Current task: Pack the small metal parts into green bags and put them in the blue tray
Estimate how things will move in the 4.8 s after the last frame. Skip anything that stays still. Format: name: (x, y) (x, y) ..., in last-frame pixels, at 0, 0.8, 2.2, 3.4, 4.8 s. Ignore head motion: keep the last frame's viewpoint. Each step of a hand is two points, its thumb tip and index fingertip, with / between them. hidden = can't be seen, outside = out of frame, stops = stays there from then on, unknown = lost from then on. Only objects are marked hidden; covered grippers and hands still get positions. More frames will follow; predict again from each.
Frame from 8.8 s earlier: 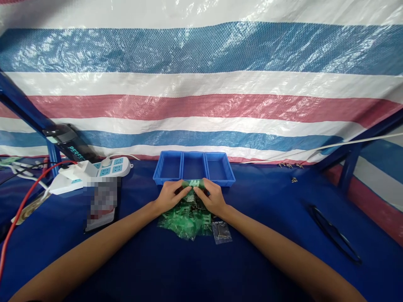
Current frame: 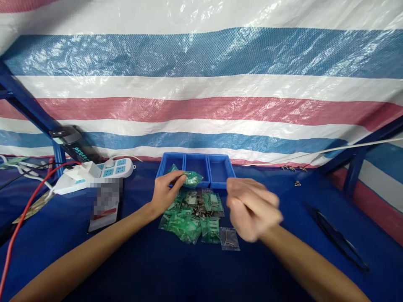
small green plastic bag: (192, 179) (191, 182) (193, 188) (195, 185) (195, 185)
left hand: (185, 178)/(187, 176) (184, 182)/(186, 179) (192, 189)/(187, 192) (193, 190)/(192, 187) (195, 192)/(189, 193)
right hand: (226, 199)/(230, 213) (206, 189)/(202, 189) (200, 190)/(202, 194) stops

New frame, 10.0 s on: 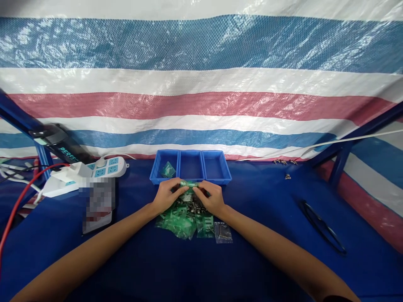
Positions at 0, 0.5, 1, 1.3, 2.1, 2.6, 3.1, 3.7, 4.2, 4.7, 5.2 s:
left hand: (188, 187)/(186, 188) (189, 190)/(189, 187) (189, 189)/(189, 186) (189, 188)/(189, 184) (187, 188)/(183, 193) (189, 189)/(183, 196) (188, 189)/(182, 197) (186, 185)/(181, 194) (186, 185)/(179, 195) (189, 182)/(181, 192) (190, 184)/(184, 191)

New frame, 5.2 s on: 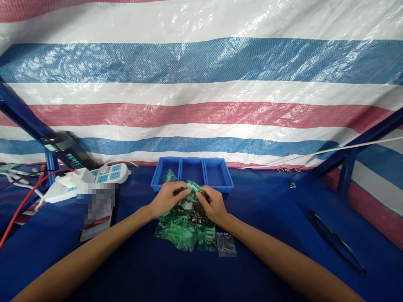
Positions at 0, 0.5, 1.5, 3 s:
small green plastic bag: (193, 187) (193, 189) (189, 190) (169, 171)
pile of green plastic bags: (178, 232) (178, 232) (178, 232) (190, 226)
left hand: (191, 190)/(185, 198) (193, 193)/(184, 200) (187, 190)/(187, 187) (190, 245)/(194, 206)
right hand: (197, 193)/(200, 199) (197, 192)/(197, 195) (194, 196)/(200, 205) (197, 242)/(195, 202)

